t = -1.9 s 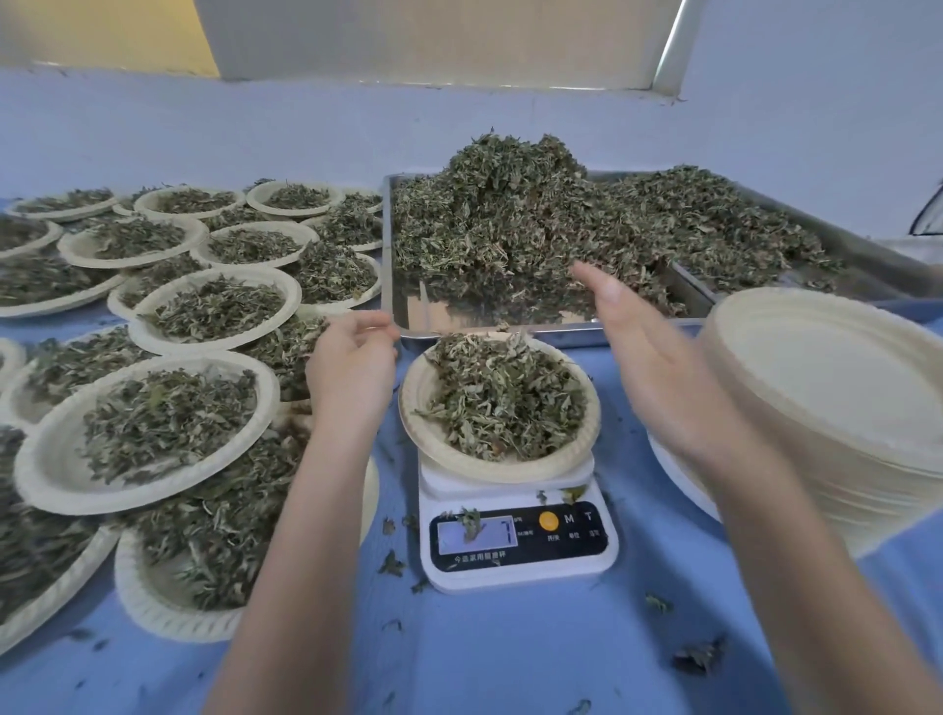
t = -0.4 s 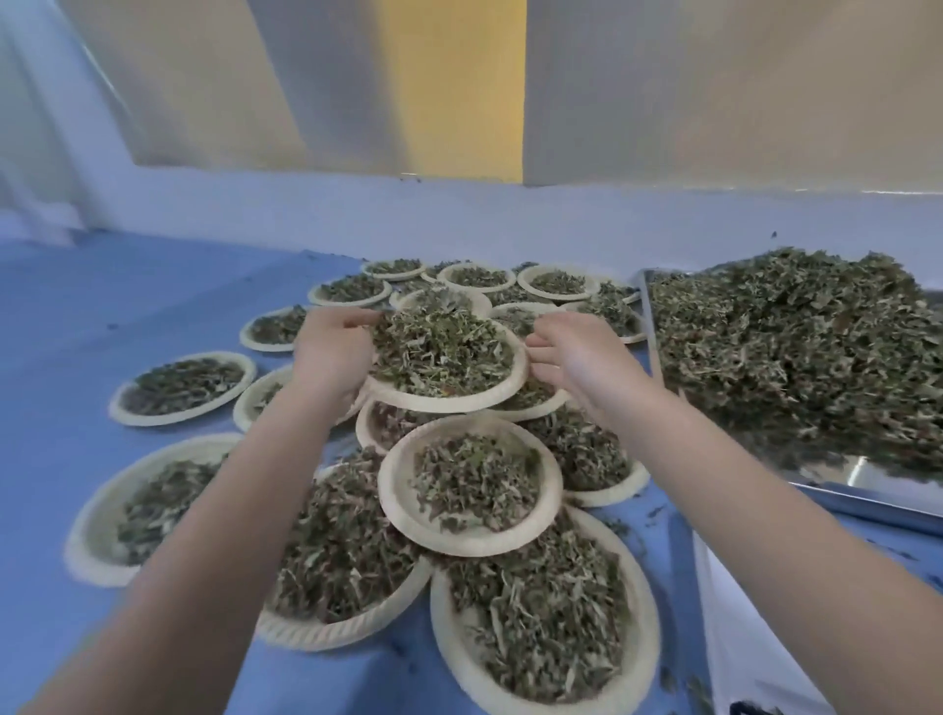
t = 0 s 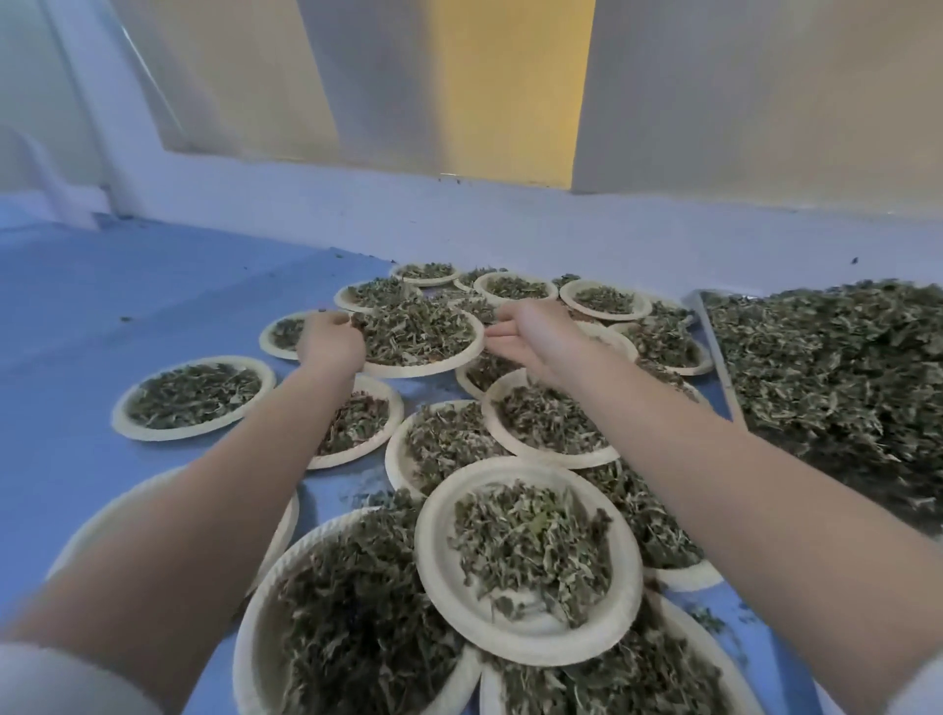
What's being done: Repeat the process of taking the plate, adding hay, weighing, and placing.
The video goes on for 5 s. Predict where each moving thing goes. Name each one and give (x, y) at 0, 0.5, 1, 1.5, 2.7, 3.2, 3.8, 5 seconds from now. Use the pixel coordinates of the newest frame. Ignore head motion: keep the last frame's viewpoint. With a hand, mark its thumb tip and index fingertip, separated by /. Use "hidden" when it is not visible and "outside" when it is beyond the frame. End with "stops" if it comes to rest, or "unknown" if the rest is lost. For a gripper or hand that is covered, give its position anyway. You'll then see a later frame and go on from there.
paper plate filled with hay: (415, 338) (423, 379) (414, 367) stops
left hand: (334, 339)/(337, 312) (374, 373)/(356, 347) (637, 332)/(644, 292) outside outside (886, 617)/(849, 546) (914, 643)/(816, 547) (837, 422)/(818, 403)
right hand: (495, 321)/(490, 321) (476, 360)/(487, 327) (652, 291)/(615, 286) outside outside outside outside outside

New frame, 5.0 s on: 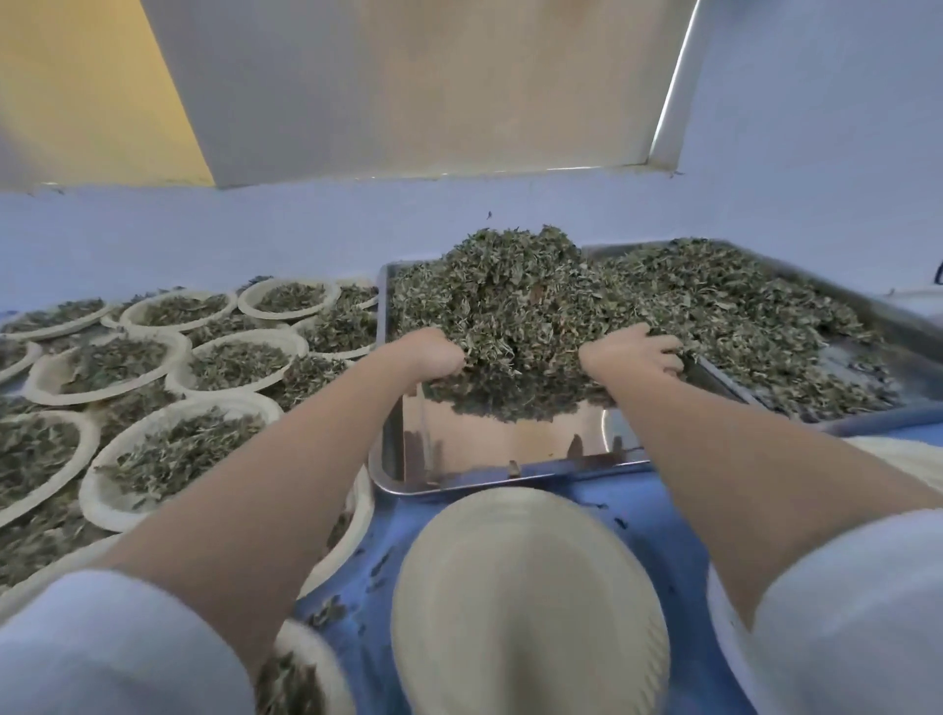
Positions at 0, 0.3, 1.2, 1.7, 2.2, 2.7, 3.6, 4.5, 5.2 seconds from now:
cream paper plate: (528, 619) (528, 619) (528, 619) (528, 619) (528, 619) (528, 619) (528, 619) (60, 457) (174, 291)
bunch of dried green hay: hidden hidden (482, 417) (469, 407) (486, 369) (518, 599) (518, 599) (18, 452) (167, 285)
left hand: (445, 366)/(442, 351) (442, 359)/(436, 318) (432, 395)/(434, 367) (456, 445)/(462, 410) (482, 417)/(489, 387) (501, 582)/(490, 419) (415, 459)/(396, 412) outside (92, 300)/(94, 297)
right hand: (593, 368)/(652, 341) (547, 352)/(569, 349) (470, 357)/(502, 358) (468, 437)/(449, 404) (484, 413)/(467, 386) (523, 599)/(492, 443) (622, 457)/(589, 427) (181, 422)/(173, 444) (236, 300)/(242, 296)

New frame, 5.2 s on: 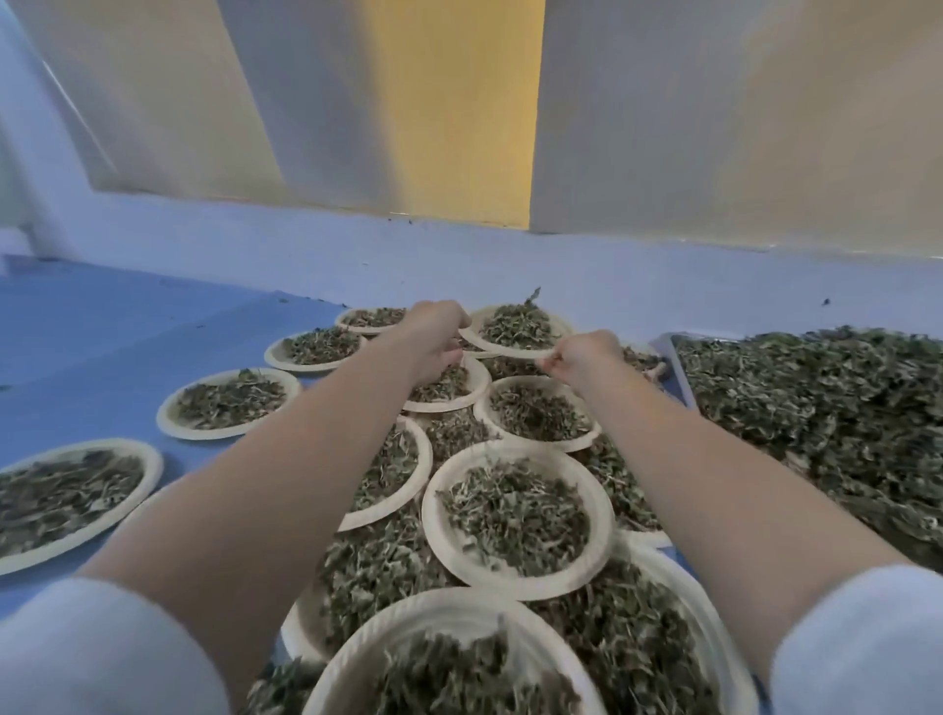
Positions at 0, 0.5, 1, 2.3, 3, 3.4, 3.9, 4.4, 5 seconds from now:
cream paper plate: (516, 330) (520, 352) hidden (528, 355) stops
bunch of dried green hay: (516, 324) (520, 348) hidden (529, 350) stops
left hand: (461, 327)/(454, 323) (450, 335)/(456, 328) (620, 408)/(645, 374) unknown
right hand: (556, 349)/(560, 345) (554, 368)/(558, 365) (673, 386)/(630, 405) unknown

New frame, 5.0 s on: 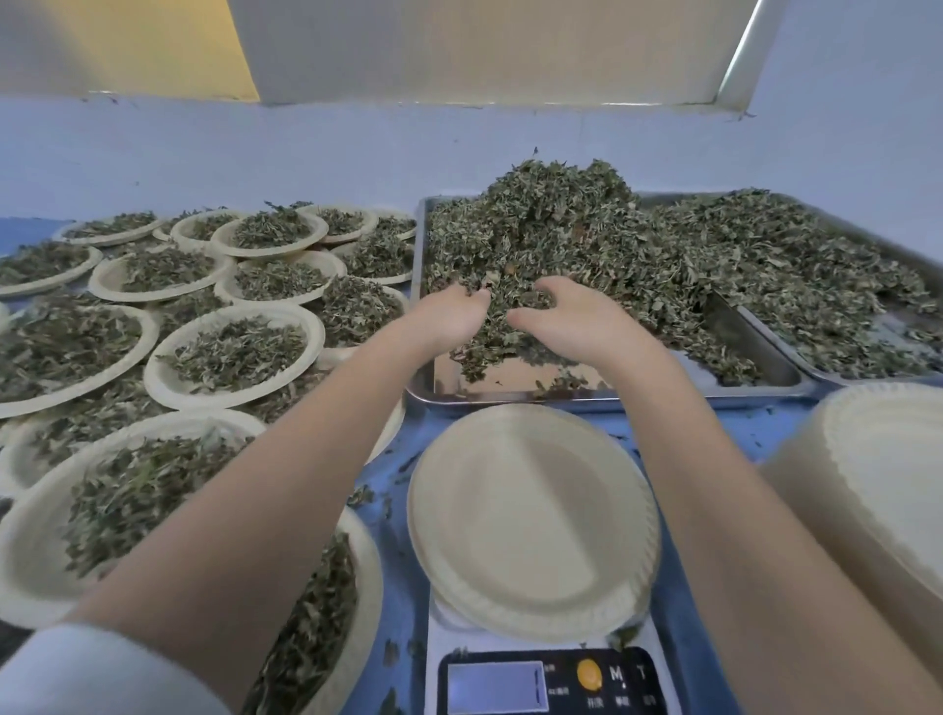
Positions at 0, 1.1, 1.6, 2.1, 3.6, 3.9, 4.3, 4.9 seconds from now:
bunch of dried green hay: hidden hidden hidden hidden (497, 351) (499, 365) (499, 368) (503, 285)
left hand: (485, 287)/(463, 289) (408, 504)/(361, 428) (407, 599)/(348, 504) (463, 484)/(428, 396) (450, 282)/(477, 251) (441, 306)/(486, 314) (442, 400)/(468, 361) (477, 333)/(490, 312)
right hand: (508, 308)/(533, 274) (622, 637)/(669, 490) (617, 631)/(670, 489) (657, 521)/(702, 413) (538, 303)/(494, 277) (524, 324)/(502, 316) (531, 398)/(501, 340) (516, 339)/(489, 309)

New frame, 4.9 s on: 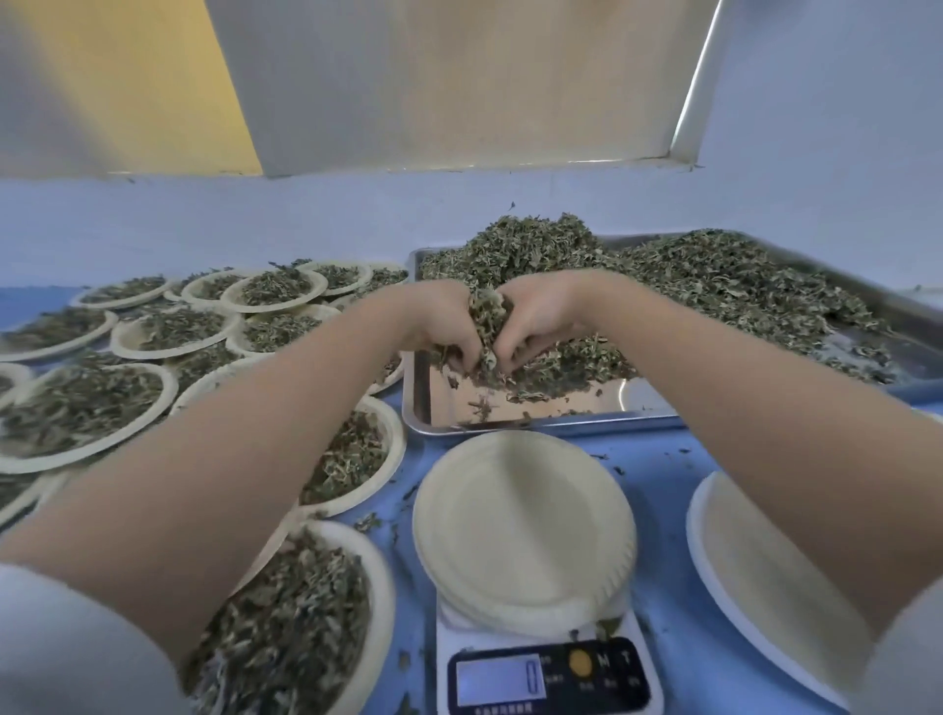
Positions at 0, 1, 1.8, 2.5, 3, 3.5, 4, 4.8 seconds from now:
cream paper plate: (523, 531) (523, 531) (523, 531) (523, 531) (523, 531) (523, 531) (516, 521) (170, 384)
bunch of dried green hay: (488, 327) (515, 520) (515, 520) (515, 520) (515, 520) (515, 520) (519, 521) (162, 376)
small tuft of dried hay: hidden hidden hidden (515, 455) (541, 405) (531, 360) hidden hidden
left hand: (467, 370)/(477, 351) (520, 504)/(549, 348) (477, 398)/(500, 330) (414, 416)/(431, 380) (425, 444)/(434, 406) (426, 449)/(437, 413) (439, 485)/(406, 448) (63, 399)/(46, 344)
right hand: (501, 374)/(477, 349) (544, 513)/(498, 361) (501, 438)/(481, 404) (529, 457)/(510, 435) (558, 431)/(555, 405) (541, 369)/(544, 341) (579, 420)/(584, 402) (277, 346)/(267, 357)

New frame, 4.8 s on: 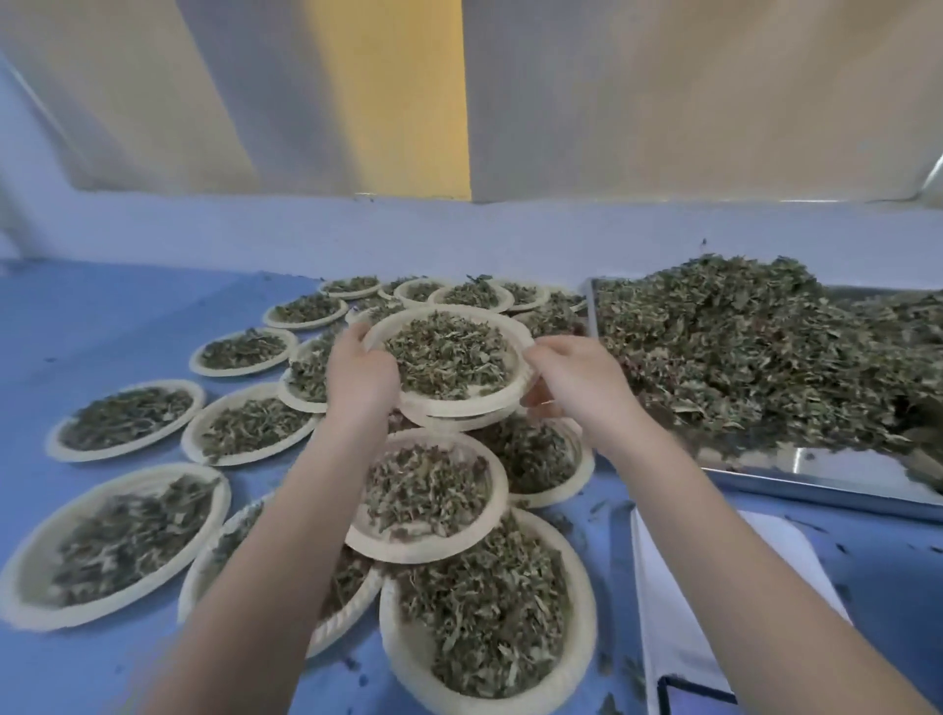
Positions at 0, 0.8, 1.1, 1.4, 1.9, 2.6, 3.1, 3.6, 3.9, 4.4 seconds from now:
cream paper plate: (448, 363) (413, 329) (424, 343) stops
cream paper plate: outside outside outside outside outside outside outside outside (892, 454) (738, 557)
bunch of dried green hay: (448, 355) (413, 326) (424, 341) stops
left hand: (367, 360)/(356, 318) (372, 299)/(375, 320) (396, 283)/(376, 266) (488, 274)/(494, 255) outside outside outside outside (790, 374)/(788, 379) (649, 462)/(641, 467)
right hand: (524, 346)/(510, 354) (467, 313)/(470, 349) (468, 308)/(481, 301) (503, 256)/(497, 254) outside outside outside outside outside (816, 521)/(776, 501)

